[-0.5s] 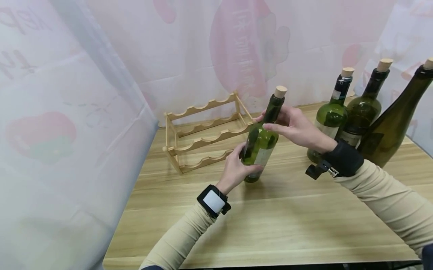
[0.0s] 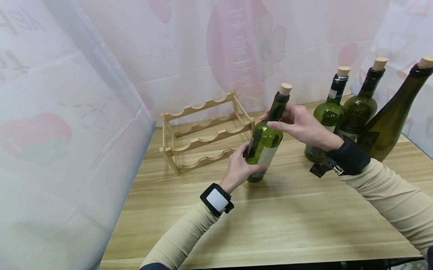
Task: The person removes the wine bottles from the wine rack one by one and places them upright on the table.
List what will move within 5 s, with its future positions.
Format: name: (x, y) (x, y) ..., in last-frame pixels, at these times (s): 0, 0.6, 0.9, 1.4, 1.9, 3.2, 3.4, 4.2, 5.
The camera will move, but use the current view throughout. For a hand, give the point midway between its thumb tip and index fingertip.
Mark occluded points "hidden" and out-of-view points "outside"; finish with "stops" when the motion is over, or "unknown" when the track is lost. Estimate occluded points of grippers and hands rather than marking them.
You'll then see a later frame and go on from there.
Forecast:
green wine bottle with white label: (266, 141) (274, 140) (278, 140) (283, 140) (287, 139) (300, 138) (302, 137) (310, 137) (317, 137)
left hand: (255, 154) (261, 153) (265, 153) (271, 152) (274, 151) (287, 150) (289, 150) (296, 150) (303, 150)
right hand: (262, 120) (270, 118) (274, 118) (281, 117) (284, 116) (298, 114) (300, 113) (308, 113) (314, 113)

